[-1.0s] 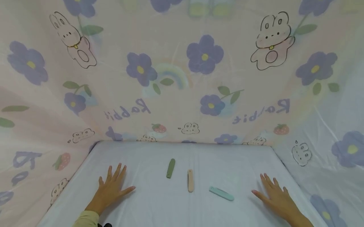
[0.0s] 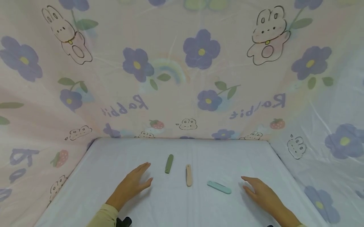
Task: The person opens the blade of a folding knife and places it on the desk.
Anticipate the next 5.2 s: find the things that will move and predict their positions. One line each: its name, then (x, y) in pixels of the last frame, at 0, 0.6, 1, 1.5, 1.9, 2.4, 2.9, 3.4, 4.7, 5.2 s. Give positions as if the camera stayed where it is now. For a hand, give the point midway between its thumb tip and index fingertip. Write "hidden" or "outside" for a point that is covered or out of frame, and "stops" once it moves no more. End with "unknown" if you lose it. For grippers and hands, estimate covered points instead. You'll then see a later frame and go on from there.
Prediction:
light blue folding knife: (219, 187) (219, 187) (219, 187) (219, 187) (219, 187) (218, 187) (216, 186) (214, 183) (210, 180) (208, 179)
left hand: (152, 173) (172, 177) (191, 184) (205, 189) (212, 189) (213, 187) (211, 185) (211, 185) (214, 180) (211, 177)
right hand: (245, 184) (238, 190) (234, 192) (230, 193) (228, 193) (227, 193) (224, 190) (226, 184) (219, 179) (215, 179)

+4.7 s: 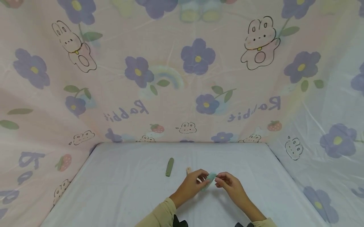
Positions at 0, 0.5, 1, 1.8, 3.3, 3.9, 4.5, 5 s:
light blue folding knife: (209, 180) (207, 180) (206, 182) (207, 185) (206, 187) (206, 188) (206, 187) (205, 185)
right hand: (218, 180) (214, 180) (211, 182) (212, 185) (212, 186) (213, 187) (214, 186) (215, 183)

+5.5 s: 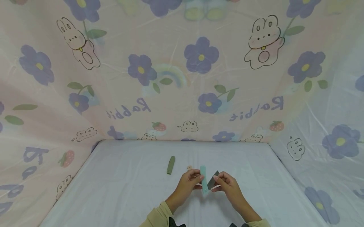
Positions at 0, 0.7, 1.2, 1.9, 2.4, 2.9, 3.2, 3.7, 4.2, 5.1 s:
light blue folding knife: (206, 182) (205, 180) (204, 180) (204, 178) (203, 178) (202, 176) (201, 176) (200, 175) (202, 173) (205, 166)
left hand: (205, 176) (202, 173) (199, 172) (196, 171) (193, 172) (192, 172) (191, 172) (190, 172) (191, 170) (195, 165)
right hand: (217, 180) (218, 178) (218, 177) (219, 177) (218, 178) (217, 180) (216, 180) (216, 179) (217, 177) (221, 170)

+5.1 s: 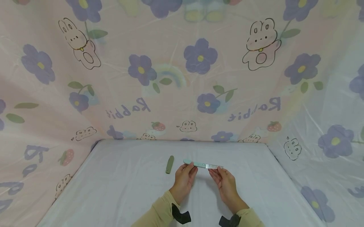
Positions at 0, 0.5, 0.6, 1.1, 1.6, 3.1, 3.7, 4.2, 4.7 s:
light blue folding knife: (203, 165) (206, 160) (206, 159) (206, 157) (205, 155) stops
left hand: (193, 164) (197, 160) (198, 159) (198, 157) (199, 156) (196, 154) (196, 155) (195, 155) (188, 150)
right hand: (219, 169) (222, 162) (222, 161) (221, 159) (219, 157) (217, 155) stops

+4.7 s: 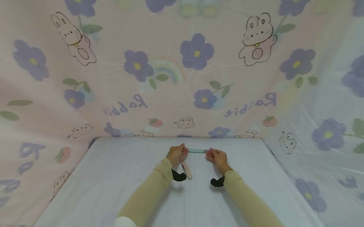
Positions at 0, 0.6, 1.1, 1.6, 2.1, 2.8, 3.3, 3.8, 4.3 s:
left hand: (186, 147) (176, 158) (182, 168) (182, 169) (183, 167) (185, 169) (185, 167) stops
right hand: (212, 150) (205, 158) (195, 166) (192, 169) (192, 169) (191, 169) (189, 168) (188, 167) (190, 165)

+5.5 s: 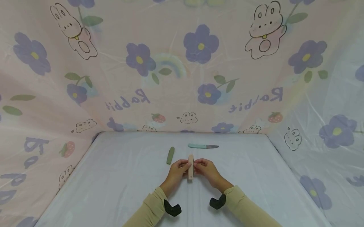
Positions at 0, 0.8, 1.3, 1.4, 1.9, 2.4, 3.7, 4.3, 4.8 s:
pale pink folding knife: (191, 167) (191, 168) (192, 168) (191, 168) (192, 168) (192, 169) (193, 173) stops

